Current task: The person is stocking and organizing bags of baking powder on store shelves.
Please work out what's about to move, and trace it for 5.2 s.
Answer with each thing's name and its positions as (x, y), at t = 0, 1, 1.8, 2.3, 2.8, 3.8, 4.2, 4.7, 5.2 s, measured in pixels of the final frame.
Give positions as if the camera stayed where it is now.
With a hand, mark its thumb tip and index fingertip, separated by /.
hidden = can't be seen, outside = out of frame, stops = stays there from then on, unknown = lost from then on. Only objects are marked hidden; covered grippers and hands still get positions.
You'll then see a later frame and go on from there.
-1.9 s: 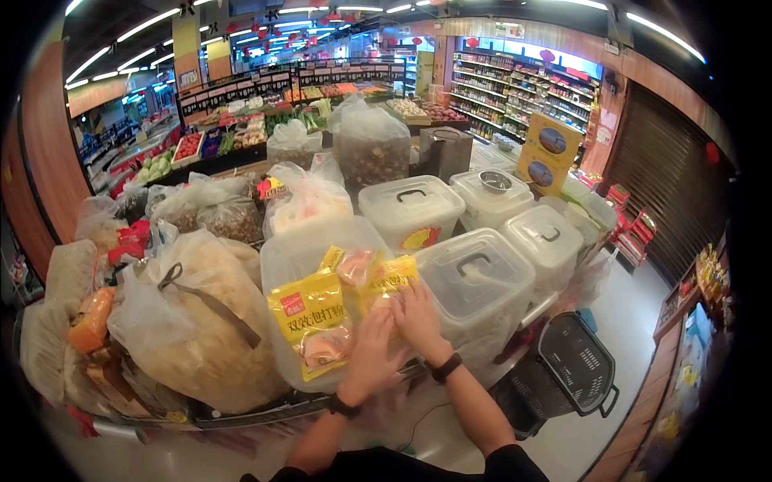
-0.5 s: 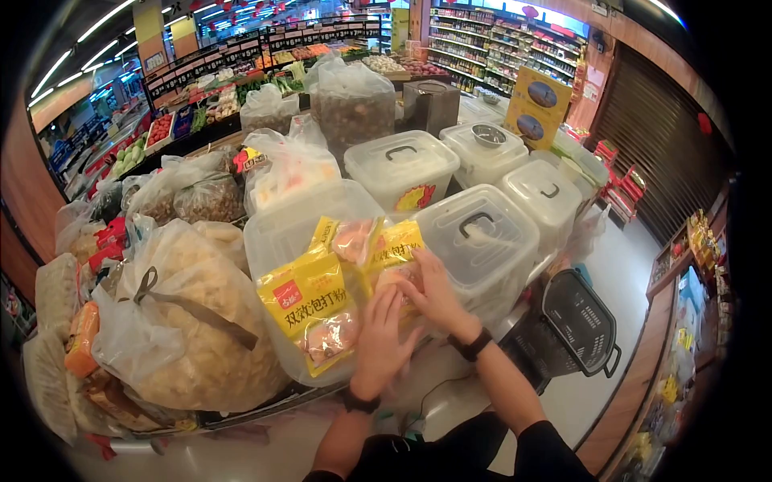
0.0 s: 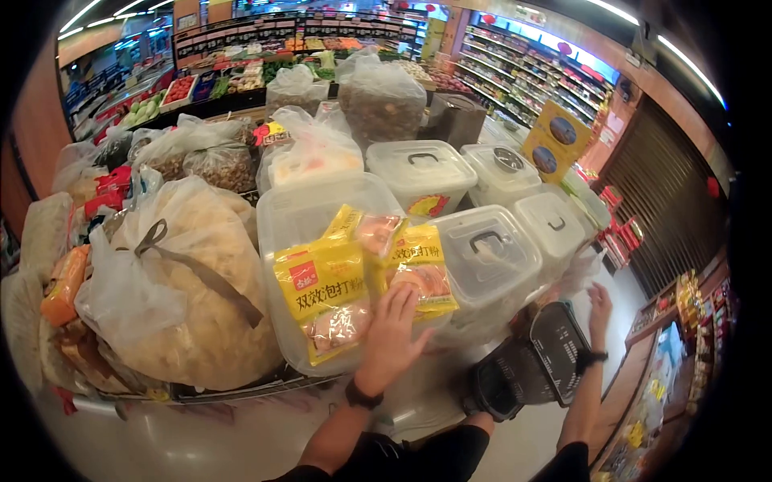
yellow baking powder bag: (419, 270) (476, 279) hidden hidden hidden hidden hidden hidden hidden
left hand: (430, 330)/(415, 291) (429, 329)/(425, 292) outside outside outside unknown
right hand: (594, 289)/(593, 282) (474, 441)/(475, 436) outside outside outside unknown

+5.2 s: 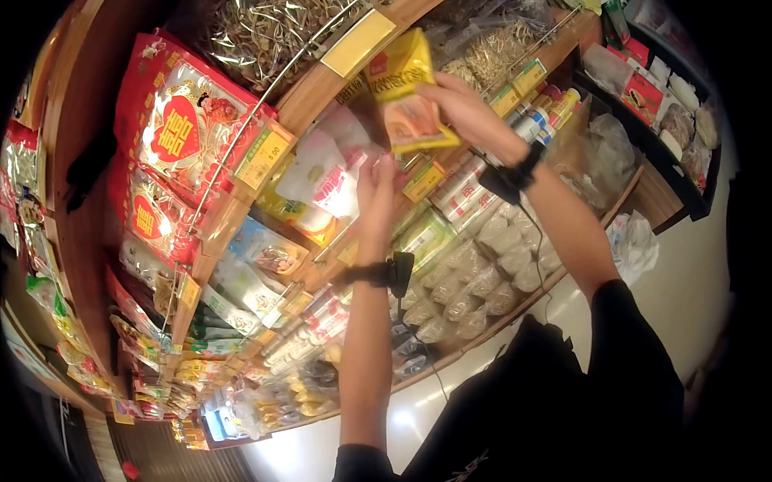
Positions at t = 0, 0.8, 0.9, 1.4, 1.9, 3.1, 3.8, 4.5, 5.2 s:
yellow baking powder bag: (408, 94) (448, 358) (451, 367) (472, 424) (515, 436) outside outside outside hidden
left hand: (383, 158)/(383, 152) (449, 376)/(447, 369) (456, 387)/(449, 378) (498, 441)/(486, 440) (552, 447)/(542, 443) outside outside outside unknown
right hand: (420, 87)/(410, 91) (479, 376)/(460, 353) (474, 378)/(457, 357) (501, 427)/(490, 415) (545, 448)/(542, 432) outside outside outside unknown

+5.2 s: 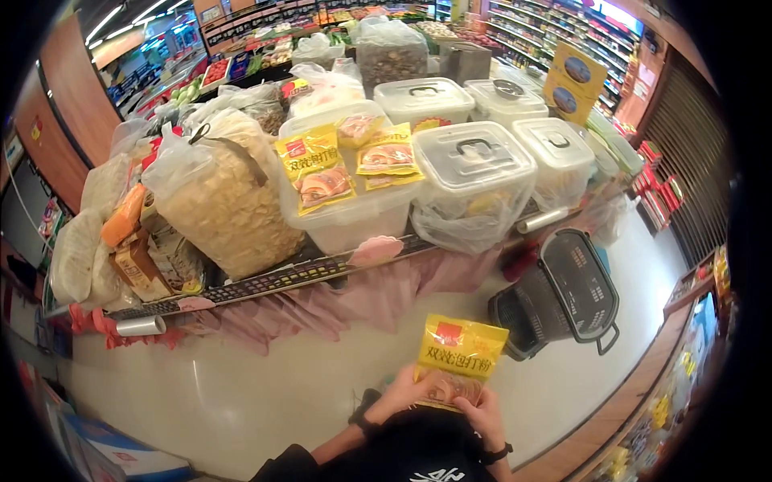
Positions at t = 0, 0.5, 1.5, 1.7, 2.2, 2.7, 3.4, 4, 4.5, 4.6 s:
yellow baking powder bag: (456, 364) (453, 302) (405, 149) (401, 148) (385, 148) (382, 154) (382, 154) hidden hidden hidden
left hand: (440, 377)/(443, 376) (451, 313)/(450, 307) (401, 172)/(385, 159) (395, 175)/(380, 158) (378, 182)/(363, 163) (387, 200)/(387, 179) (538, 340)/(540, 335) (555, 443)/(557, 441) outside outside
right hand: (453, 401)/(456, 388) (472, 312)/(469, 305) (420, 150)/(431, 132) (409, 148)/(408, 142) (385, 148)/(385, 146) (421, 190)/(435, 174) (532, 349)/(556, 331) (561, 448)/(572, 447) outside outside

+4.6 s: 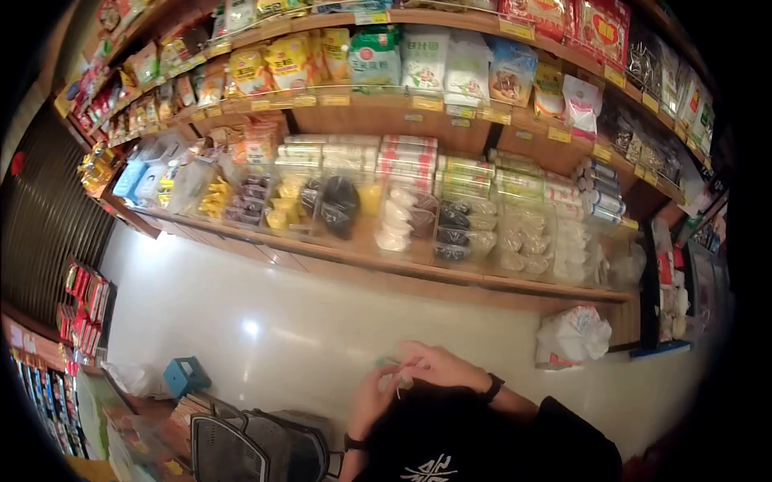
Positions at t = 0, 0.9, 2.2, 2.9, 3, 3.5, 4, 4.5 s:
left hand: (399, 377)/(395, 368) (463, 320)/(460, 312) (602, 153)/(595, 144) (589, 166)/(577, 165) (587, 168)/(575, 166) (582, 178)/(572, 170) (587, 185)/(581, 178) (612, 146)/(610, 146)
right hand: (408, 372)/(400, 347) (467, 320)/(457, 301) (618, 138)/(616, 128) (595, 96)/(596, 94) (594, 96)/(595, 94) (591, 97)/(591, 95) (595, 94)/(596, 91) (622, 108)/(624, 106)

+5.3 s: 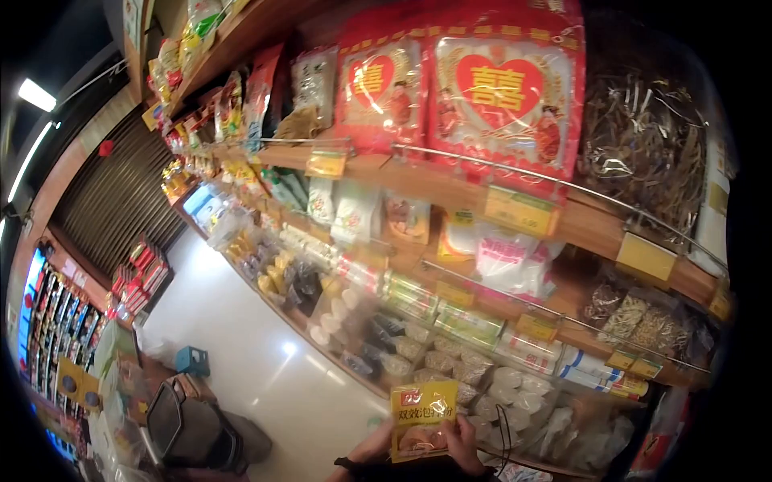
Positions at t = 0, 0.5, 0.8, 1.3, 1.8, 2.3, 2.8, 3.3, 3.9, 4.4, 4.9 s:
yellow baking powder bag: (423, 421) (357, 437) (299, 462) (233, 478) (215, 444) (211, 438) (191, 465) outside outside outside hidden
left hand: (397, 411)/(417, 419) (348, 437)/(361, 434) (309, 468)/(311, 457) outside/(257, 479) (223, 450)/(226, 442) (209, 434)/(211, 435) (189, 463)/(189, 462) outside outside outside outside
right hand: (445, 422)/(444, 423) (353, 465)/(366, 453) (290, 479)/(291, 466) outside/(223, 478) (210, 438)/(211, 436) (207, 433)/(209, 431) (189, 463)/(188, 460) outside outside outside outside

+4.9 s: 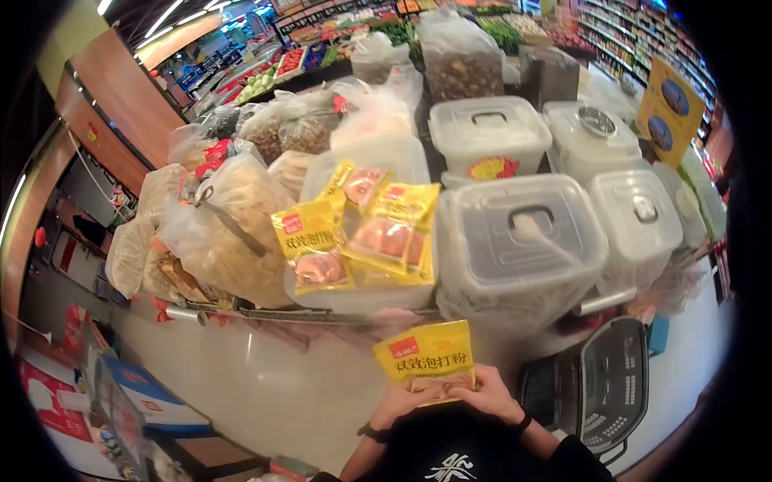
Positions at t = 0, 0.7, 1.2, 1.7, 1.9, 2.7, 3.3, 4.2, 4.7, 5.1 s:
yellow baking powder bag: (427, 363) (388, 258) (374, 228) (371, 225) (372, 224) (370, 226) (365, 227) (365, 227) (365, 227) hidden
left hand: (440, 387)/(435, 369) (365, 310)/(365, 293) (347, 259)/(343, 247) (352, 265)/(331, 248) (353, 265)/(331, 251) (350, 271)/(329, 264) (412, 388)/(401, 382) outside outside outside
right hand: (448, 392)/(451, 377) (385, 309)/(408, 266) (397, 264)/(392, 244) (397, 262)/(392, 242) (396, 259)/(392, 239) (402, 266)/(394, 246) (422, 392)/(411, 387) outside outside outside

